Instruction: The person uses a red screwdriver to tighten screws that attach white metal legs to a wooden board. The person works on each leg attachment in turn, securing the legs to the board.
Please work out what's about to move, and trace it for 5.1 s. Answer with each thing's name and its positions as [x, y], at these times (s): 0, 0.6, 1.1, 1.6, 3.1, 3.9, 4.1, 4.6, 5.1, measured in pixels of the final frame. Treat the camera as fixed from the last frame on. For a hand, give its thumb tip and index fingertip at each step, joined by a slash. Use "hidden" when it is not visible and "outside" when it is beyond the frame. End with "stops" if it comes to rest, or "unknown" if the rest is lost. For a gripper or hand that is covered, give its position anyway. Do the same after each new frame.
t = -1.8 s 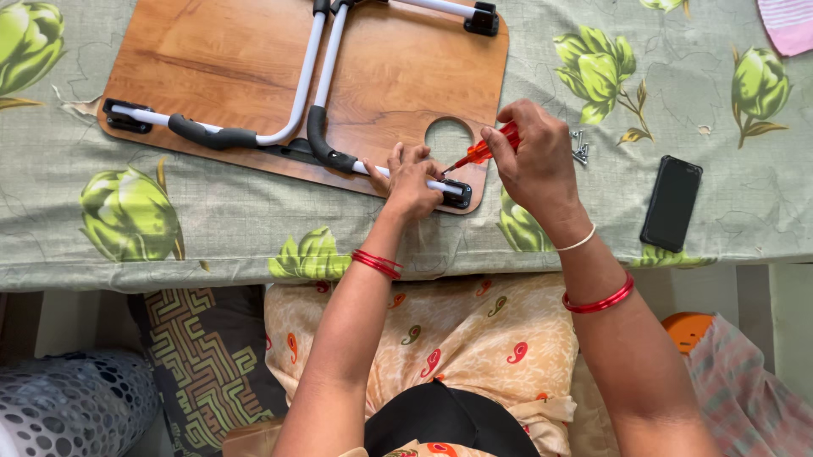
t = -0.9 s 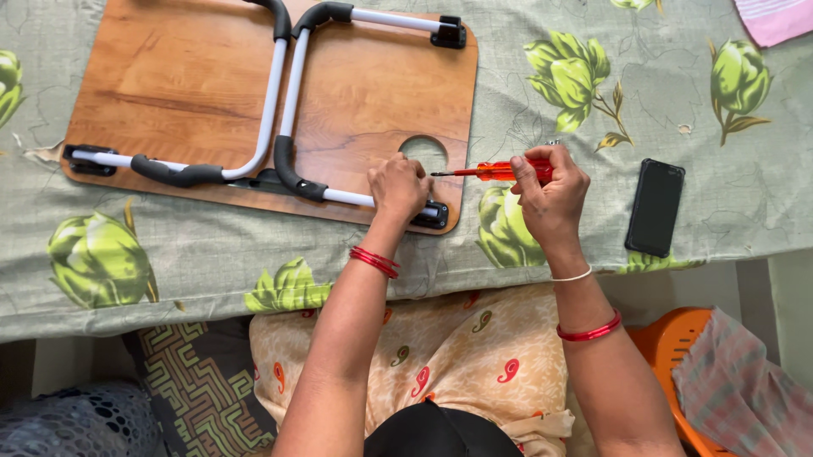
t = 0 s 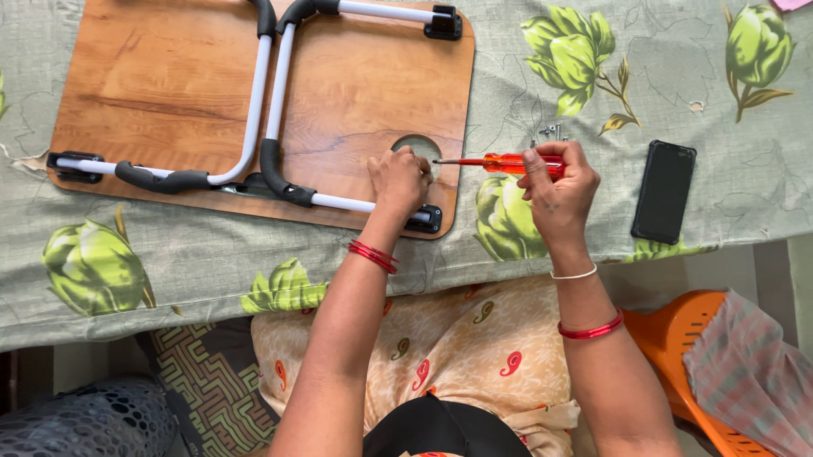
red screwdriver: [502, 163] [589, 174] [580, 191] [505, 209] [436, 202] [451, 190] [449, 192] [451, 197] [440, 182]
small silver screw: [462, 172] [501, 165] [529, 158] [529, 158] [529, 158] hidden hidden hidden hidden
left hand: [426, 174]/[427, 172] [497, 164]/[493, 165] [486, 171]/[480, 155] [421, 243]/[418, 188] [430, 216]/[428, 188] [460, 203]/[455, 169] [457, 197]/[453, 175] [459, 206]/[455, 171] [451, 187]/[438, 168]
right hand: [526, 148]/[534, 155] [631, 179]/[631, 186] [620, 192]/[625, 193] [528, 196]/[541, 183] [425, 176]/[446, 172] [455, 181]/[464, 172] [459, 193]/[440, 165] [461, 186]/[453, 172] [428, 207]/[463, 194]

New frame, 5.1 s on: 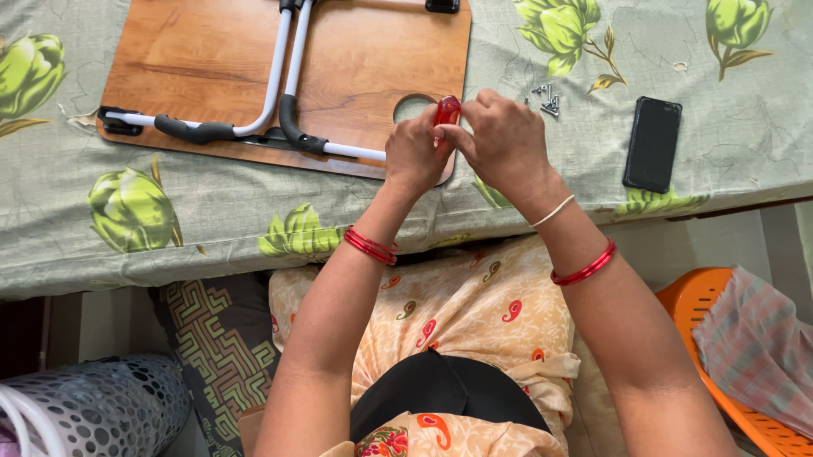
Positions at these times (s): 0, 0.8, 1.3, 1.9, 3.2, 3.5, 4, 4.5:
red screwdriver: [446, 118] [450, 127] [454, 124] [455, 118] [452, 136] stops
left hand: [457, 130]/[445, 113] [454, 147]/[440, 129] [461, 141]/[447, 130] [460, 134]/[447, 120] [460, 141]/[455, 131] [460, 149]/[454, 133] stops
right hand: [434, 130]/[465, 121] [442, 121]/[461, 112] [452, 118]/[463, 107] [447, 120]/[458, 97] [449, 116]/[465, 114] [469, 127]/[449, 112] [455, 121]/[456, 108] [454, 122]/[461, 111]

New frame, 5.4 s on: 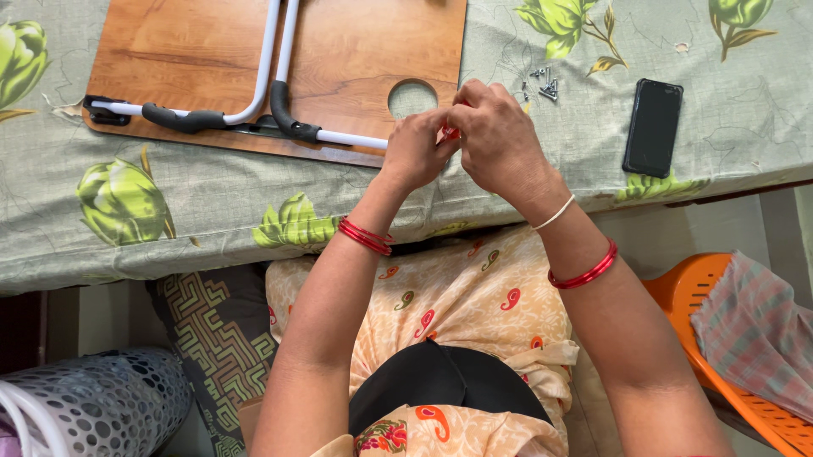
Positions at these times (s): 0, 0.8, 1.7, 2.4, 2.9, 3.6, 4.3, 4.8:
red screwdriver: [448, 129] [458, 119] [454, 127] [506, 128] [577, 111] [566, 111] [516, 118] [513, 144]
wooden board with white folding legs: [280, 52] [280, 52] [280, 52] [280, 52] [280, 52] [292, 43] [293, 32] [299, 55]
left hand: [458, 139]/[457, 124] [457, 132]/[459, 116] [461, 140]/[459, 130] [445, 157]/[450, 140] [491, 133]/[485, 132] [435, 163]/[434, 128] [432, 135]/[422, 117] [456, 128]/[439, 104]
right hand: [459, 128]/[450, 123] [442, 125]/[462, 111] [460, 127]/[465, 116] [514, 119]/[526, 108] [594, 107]/[607, 97] [579, 112]/[592, 115] [548, 137]/[554, 136] [529, 174]/[524, 155]

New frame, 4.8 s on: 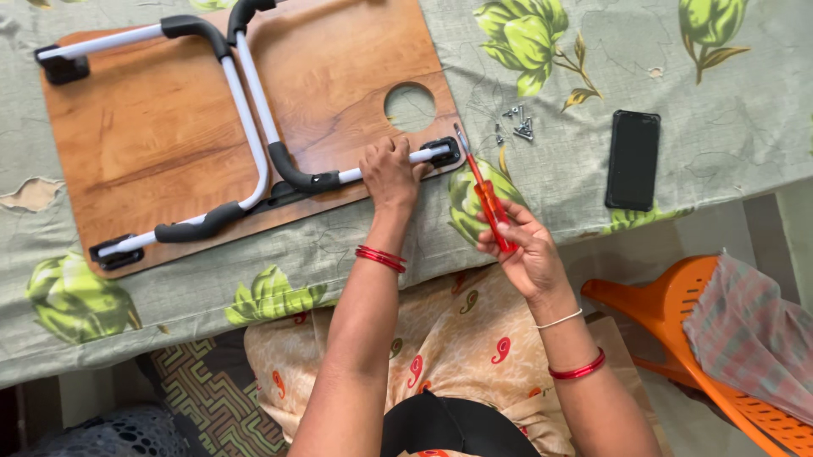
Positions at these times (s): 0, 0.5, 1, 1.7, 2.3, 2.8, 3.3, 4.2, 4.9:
red screwdriver: [485, 193] [483, 206] [487, 203] [471, 202] [464, 205] [467, 200] [461, 200] [472, 198] [467, 196]
left hand: [426, 168]/[405, 145] [433, 174]/[425, 127] [436, 175]/[428, 131] [442, 176]/[424, 147] [463, 185]/[462, 205] [480, 204]/[462, 223] [463, 197]/[468, 215] [481, 209]/[469, 231] [486, 215]/[468, 234]
right hand: [504, 226]/[497, 204] [498, 228]/[497, 213] [502, 224]/[501, 209] [470, 215]/[478, 207] [492, 218]/[475, 215] [471, 236]/[489, 219] [486, 239]/[483, 234] [478, 241]/[495, 224] [482, 239]/[492, 227]

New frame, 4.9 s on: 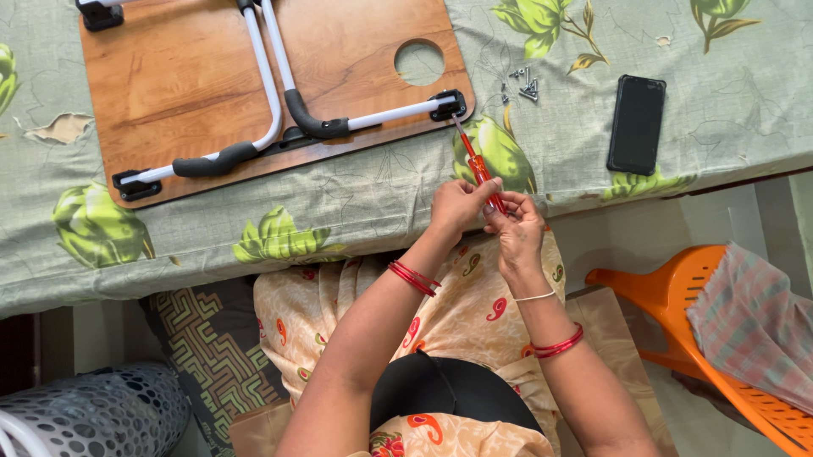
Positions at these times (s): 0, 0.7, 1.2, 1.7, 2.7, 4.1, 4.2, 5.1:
left hand: [495, 185]/[476, 205] [488, 178]/[480, 199] [484, 178]/[491, 192] [493, 176]/[494, 193] [485, 173]/[490, 194] [485, 172]/[486, 194] [496, 185]/[476, 205] [492, 190]/[476, 209]
right hand: [489, 208]/[500, 198] [494, 208]/[501, 200] [511, 200]/[489, 201] [516, 200]/[507, 198] [503, 203]/[496, 203] [498, 205]/[492, 203] [495, 209]/[501, 200] [491, 209]/[498, 201]

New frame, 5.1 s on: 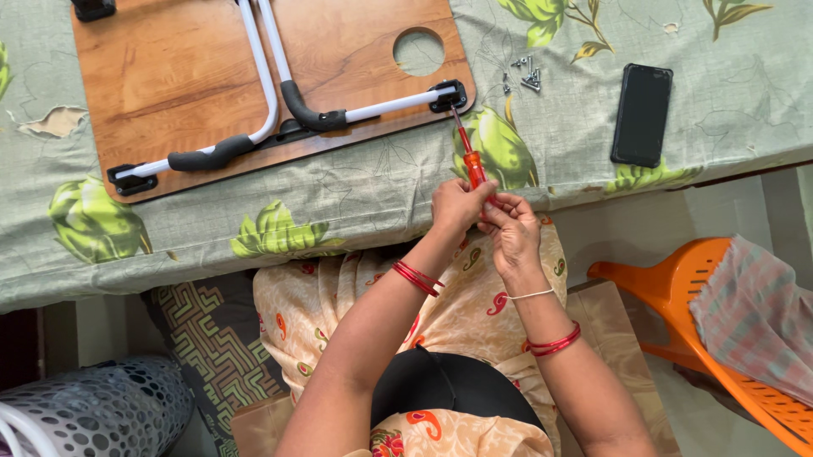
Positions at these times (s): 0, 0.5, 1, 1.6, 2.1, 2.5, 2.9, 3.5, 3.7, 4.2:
red screwdriver: [474, 163] [476, 163] [469, 166] [473, 164] [477, 170] [477, 175] stops
left hand: [492, 183]/[476, 202] [484, 170]/[486, 188] [481, 178]/[486, 190] [482, 169]/[488, 191] [430, 122]/[428, 95] [434, 123]/[442, 91] [439, 119]/[442, 90] stops
right hand: [491, 202]/[498, 195] [491, 204]/[499, 195] [502, 199]/[478, 207] [508, 199]/[481, 205] [513, 196]/[491, 202] [496, 202]/[497, 200] [497, 198]/[486, 198] [488, 197]/[483, 196] [510, 189]/[488, 194] [503, 189]/[481, 191]

